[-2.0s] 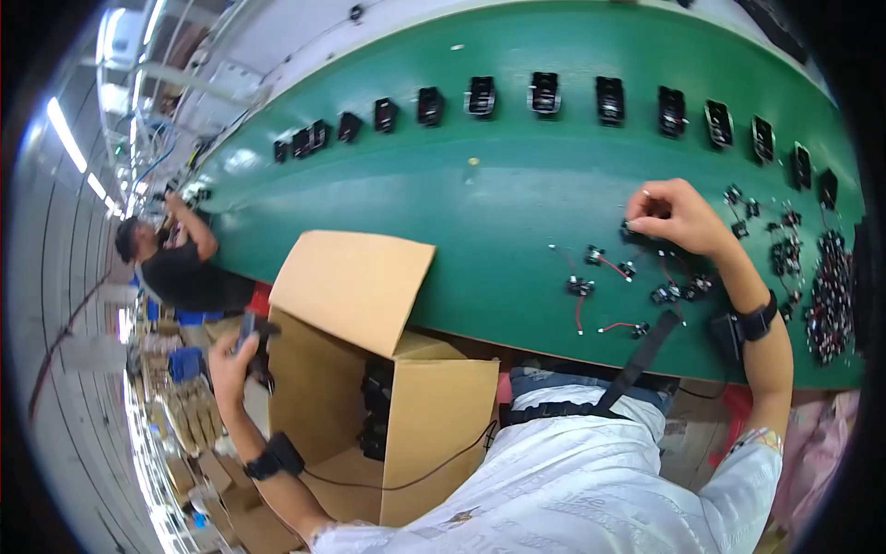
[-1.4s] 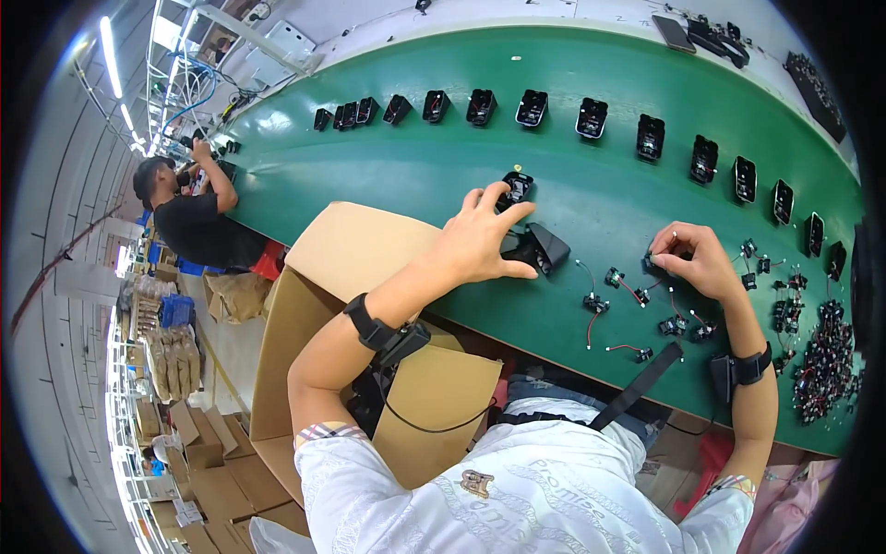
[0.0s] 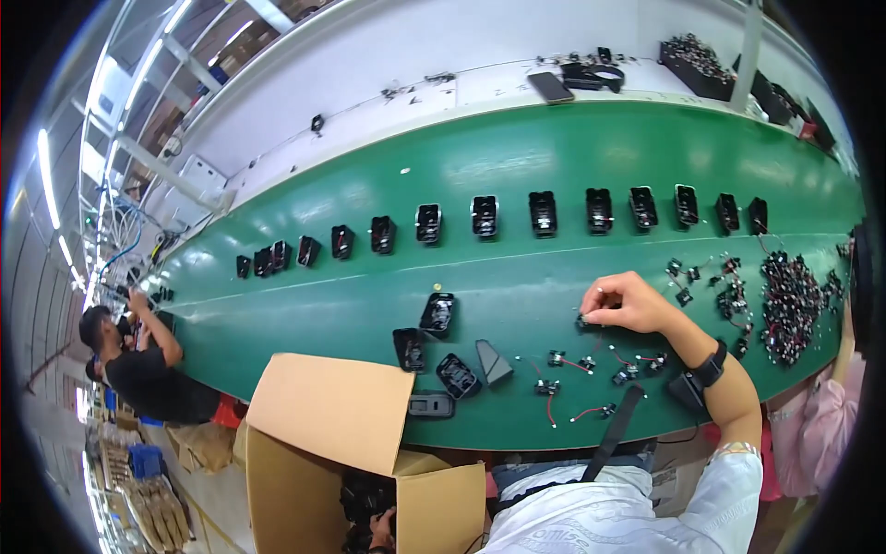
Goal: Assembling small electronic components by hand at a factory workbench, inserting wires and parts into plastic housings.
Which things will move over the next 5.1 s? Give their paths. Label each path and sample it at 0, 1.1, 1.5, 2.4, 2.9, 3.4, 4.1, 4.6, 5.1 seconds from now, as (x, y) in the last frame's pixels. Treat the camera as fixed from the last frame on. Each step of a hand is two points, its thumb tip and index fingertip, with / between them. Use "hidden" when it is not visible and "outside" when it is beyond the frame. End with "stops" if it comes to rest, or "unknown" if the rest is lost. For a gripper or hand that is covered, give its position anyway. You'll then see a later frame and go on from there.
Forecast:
small circuit board with red wire: (584, 321) (583, 327) (592, 314) (598, 314) (627, 298) (600, 309) (574, 319) (574, 319) (583, 325)
bunch of black plastic housings: (381, 529) (339, 455) (308, 382) (369, 341) stops
bunch of black plastic housings: hidden hidden hidden hidden (374, 440) (357, 475) (301, 471) (215, 453) (486, 317)
left hand: (394, 508)/(384, 510) (304, 500)/(302, 497) (313, 371)/(304, 344) (315, 477)/(309, 483) (395, 448)/(360, 460) (384, 456)/(364, 455) (315, 478)/(315, 477) (234, 439)/(222, 432) (493, 343)/(489, 306)
right hand: (588, 319)/(588, 313) (586, 323)/(585, 318) (599, 310)/(601, 305) (603, 310)/(605, 305) (617, 284)/(617, 283) (609, 303)/(611, 298) (579, 319)/(580, 315) (577, 320)/(578, 316) (591, 323)/(592, 319)

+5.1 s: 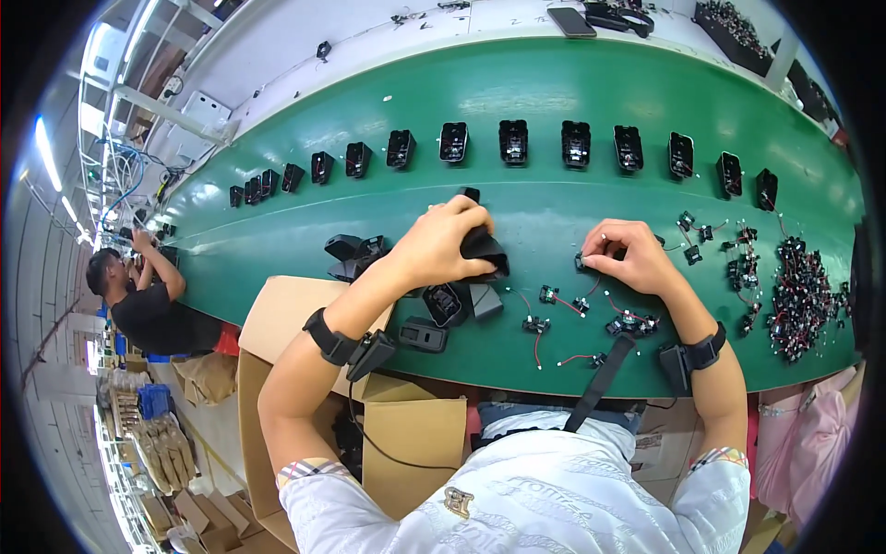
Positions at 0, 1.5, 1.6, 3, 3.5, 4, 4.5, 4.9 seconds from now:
bunch of black plastic housings: hidden hidden hidden (322, 439) (270, 331) (417, 254) (396, 271) (396, 271)
left hand: (485, 268)/(484, 229) (359, 333)/(367, 342) (360, 334)/(368, 343) (327, 425)/(334, 425) (284, 365)/(263, 296) (418, 278)/(422, 234) (246, 362)/(247, 363) (413, 440)/(390, 440)
right hand: (592, 261)/(593, 257) (573, 258)/(575, 251) (573, 257)/(574, 251) (580, 259)/(583, 254) (594, 254)/(596, 250) (594, 255)/(598, 251) (597, 256)/(602, 253) (605, 257)/(611, 251)

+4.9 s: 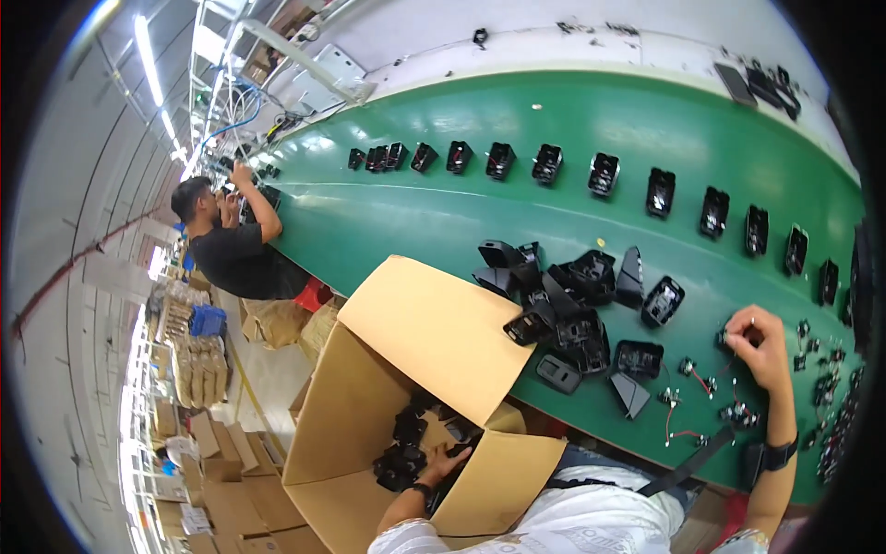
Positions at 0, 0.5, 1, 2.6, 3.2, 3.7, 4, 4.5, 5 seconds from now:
small circuit board with red wire: (724, 339) (723, 337) (718, 335) (724, 334) (724, 337) (743, 327) (746, 326) (752, 325) (757, 324)
bunch of black plastic housings: (454, 454) hidden hidden (387, 328) (445, 261) (444, 243) stops
left hand: (470, 452)/(444, 443) (478, 470)/(468, 459) (470, 469)/(467, 460) (390, 343)/(393, 297) (435, 264)/(430, 221) (450, 464)/(416, 447) (440, 483)/(401, 462) (461, 486)/(441, 472) (458, 481)/(443, 477)
right hand: (733, 341)/(739, 337) (731, 338)/(736, 334) (729, 338)/(732, 335) (731, 333)/(735, 328) (731, 334)/(734, 329) (747, 320)/(747, 319) (763, 309)/(762, 307) (771, 299)/(768, 294) (765, 311)/(764, 309)

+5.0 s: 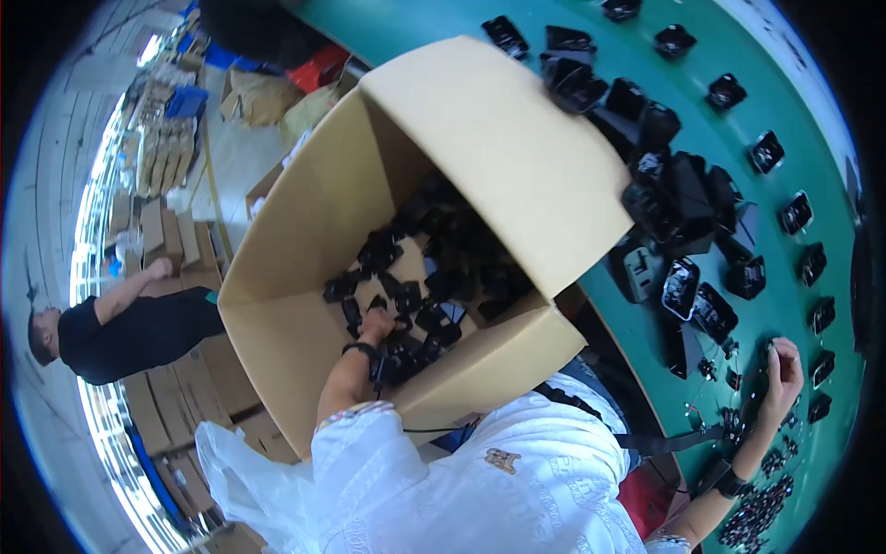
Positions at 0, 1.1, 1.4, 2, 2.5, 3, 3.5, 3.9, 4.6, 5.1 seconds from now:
small circuit board with red wire: (766, 356) (749, 342) (754, 344) (771, 365) (770, 365) (769, 361) (771, 358) (772, 355) (768, 357) (763, 355)
black plastic housing: hidden (577, 174) (663, 165) (771, 340) (771, 354) (774, 342) stops
left hand: (404, 326)/(388, 316) (576, 186)/(574, 146) (670, 189)/(653, 138) (785, 324)/(789, 312) (784, 343)/(787, 322) (763, 368)/(792, 300) (770, 364)/(793, 300) (777, 358)/(791, 302) (772, 363)/(788, 302) (768, 359)/(787, 306)
right hand: (777, 353)/(777, 350) (756, 347)/(759, 345) (760, 349)/(763, 347) (768, 379)/(780, 382) (767, 377)/(782, 378) (767, 372)/(783, 378) (766, 372)/(781, 379) (768, 368)/(783, 372) (762, 368)/(781, 370) (757, 363)/(777, 368)

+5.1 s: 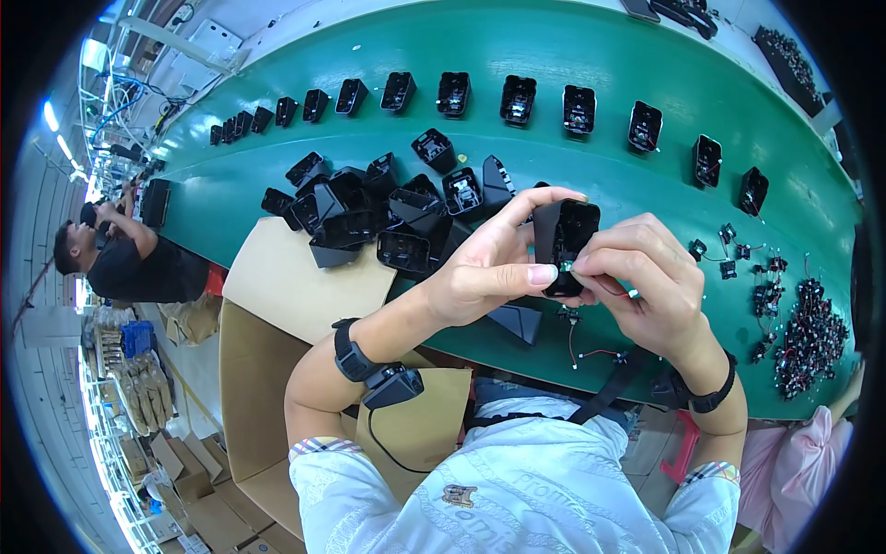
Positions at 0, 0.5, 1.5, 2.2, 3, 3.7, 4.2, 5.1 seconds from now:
black plastic housing: (566, 247) (559, 229) (577, 148) (580, 183) (591, 220) (767, 184) (760, 189) (768, 195)
left hand: (551, 275)/(573, 195) (561, 281)/(573, 196) (589, 202)/(574, 139) (587, 246)/(586, 171) (567, 237)/(566, 190) (542, 272)/(552, 240) (529, 262)/(541, 220) (530, 291)/(550, 248)
right hand: (582, 275)/(589, 265) (577, 263)/(574, 251) (578, 227)/(583, 202) (588, 258)/(588, 226) (626, 262)/(592, 235) (766, 211)/(770, 190) (764, 219)/(772, 199) (785, 217)/(792, 198)

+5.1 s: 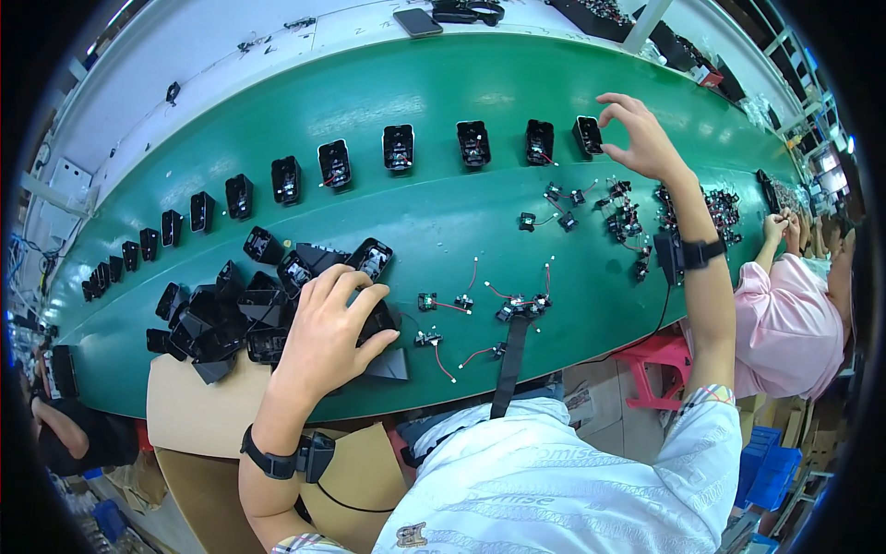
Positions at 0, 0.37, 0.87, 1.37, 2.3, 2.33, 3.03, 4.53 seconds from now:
small circuit board with red wire: (554, 193) (552, 196) (530, 198) (442, 286) (385, 304) (378, 303) hidden hidden
black plastic housing: (374, 321) (375, 319) (379, 330) (400, 298) (380, 289) (376, 287) (419, 289) (592, 131)
left hand: (386, 336)/(383, 292) (375, 341)/(371, 298) (374, 322)/(372, 307) (389, 290)/(364, 292) (371, 283)/(372, 253) (368, 280)/(371, 253) (397, 295)/(396, 306) (391, 341)/(390, 326)
right hand: (610, 145)/(609, 125) (559, 200)/(555, 185) (540, 199)/(536, 194) (464, 284)/(469, 280) (426, 328)/(401, 302) (427, 328)/(401, 300) (461, 279)/(442, 249) (604, 151)/(602, 143)

